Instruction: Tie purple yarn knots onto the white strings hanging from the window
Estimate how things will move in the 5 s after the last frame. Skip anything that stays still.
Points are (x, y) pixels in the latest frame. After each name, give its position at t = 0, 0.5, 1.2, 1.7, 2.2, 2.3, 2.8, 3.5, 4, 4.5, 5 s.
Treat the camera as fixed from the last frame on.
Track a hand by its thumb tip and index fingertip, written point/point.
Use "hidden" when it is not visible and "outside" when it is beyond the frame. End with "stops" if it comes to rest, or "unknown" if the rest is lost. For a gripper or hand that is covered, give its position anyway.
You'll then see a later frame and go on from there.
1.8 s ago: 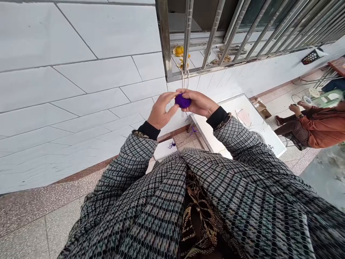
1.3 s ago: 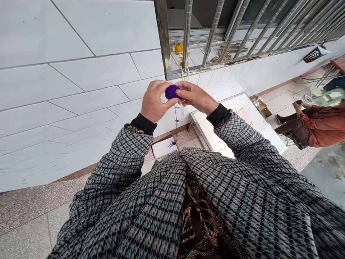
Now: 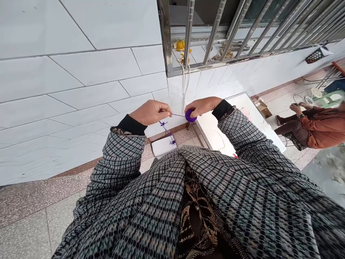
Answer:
purple yarn ball: (191, 115) (182, 72) (190, 108) (188, 125) (182, 132) (182, 131) (182, 127) (187, 122) (184, 133) (187, 133) (192, 134)
left hand: (170, 114)/(170, 118) (176, 115)/(174, 118) (167, 120)/(166, 117) (171, 122)/(170, 121) (165, 116)/(164, 115) (166, 116)/(165, 116) (164, 116)/(164, 117) (162, 129)/(163, 133) (147, 112)/(147, 117) (143, 107)/(141, 115) (141, 102)/(140, 110)
right hand: (192, 118)/(187, 118) (179, 76)/(182, 72) (187, 100)/(184, 105) (172, 118)/(173, 122) (166, 131)/(166, 132) (167, 128)/(165, 125) (169, 117)/(166, 122) (181, 113)/(180, 117) (175, 126)/(177, 129) unknown

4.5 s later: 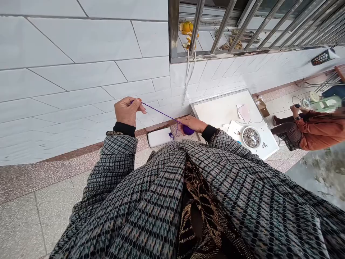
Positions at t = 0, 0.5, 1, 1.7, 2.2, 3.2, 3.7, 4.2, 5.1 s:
purple yarn ball: (187, 126) (192, 127) (199, 119) (195, 121) (194, 121) (205, 121) (206, 126) (187, 124) (183, 121)
left hand: (142, 94)/(139, 104) (140, 90)/(138, 98) (143, 111)/(141, 111) (182, 117)/(181, 120) (189, 124)/(188, 121) unknown

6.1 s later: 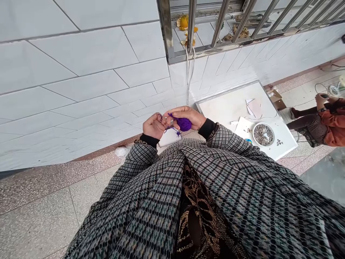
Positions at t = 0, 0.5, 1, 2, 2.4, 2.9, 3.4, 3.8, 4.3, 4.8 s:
purple yarn ball: (184, 124) (182, 121) (188, 120) (193, 116) (191, 125) (197, 117) (198, 117) (199, 121) (191, 131) (192, 134)
left hand: (160, 110)/(158, 120) (169, 112)/(169, 109) (154, 103)/(156, 106) (172, 116)/(169, 121) (177, 122)/(174, 125) (173, 125)/(172, 123) (171, 123)/(167, 126) (158, 123)/(156, 128) (156, 135)/(156, 137) (161, 128)/(161, 133)
right hand: (170, 114)/(167, 118) (165, 111)/(170, 115) (170, 112)/(166, 110) (181, 103)/(184, 107) (173, 119)/(185, 123) (184, 102)/(192, 111) (186, 100)/(195, 111) (198, 108)/(200, 114) (191, 123)/(193, 126) (191, 126)/(192, 131)

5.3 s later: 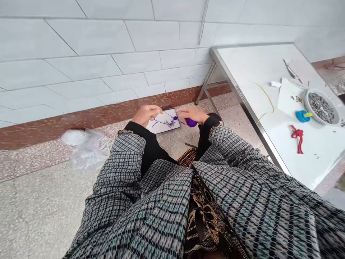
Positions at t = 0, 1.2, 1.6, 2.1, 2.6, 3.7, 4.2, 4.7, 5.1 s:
purple yarn ball: (191, 122) hidden (196, 121) (206, 122) (214, 120) (218, 104) (214, 115) (212, 123) (211, 125)
left hand: (162, 111)/(161, 114) (161, 111)/(160, 114) (159, 112)/(157, 115) (146, 104)/(145, 107) (119, 102)/(119, 104) (110, 109)/(111, 108) (121, 116)/(122, 115) (125, 125)/(126, 126) (124, 127)/(125, 128)

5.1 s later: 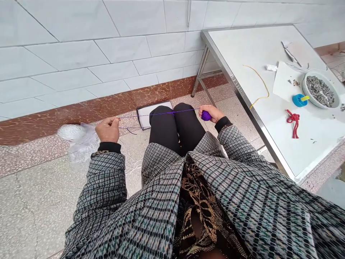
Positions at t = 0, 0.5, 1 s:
purple yarn ball: (206, 115) (208, 103) (203, 96)
left hand: (118, 120)/(118, 121) (88, 100)/(88, 103) (62, 87)/(59, 100)
right hand: (196, 108)/(202, 111) (201, 85)/(207, 95) (198, 80)/(204, 88)

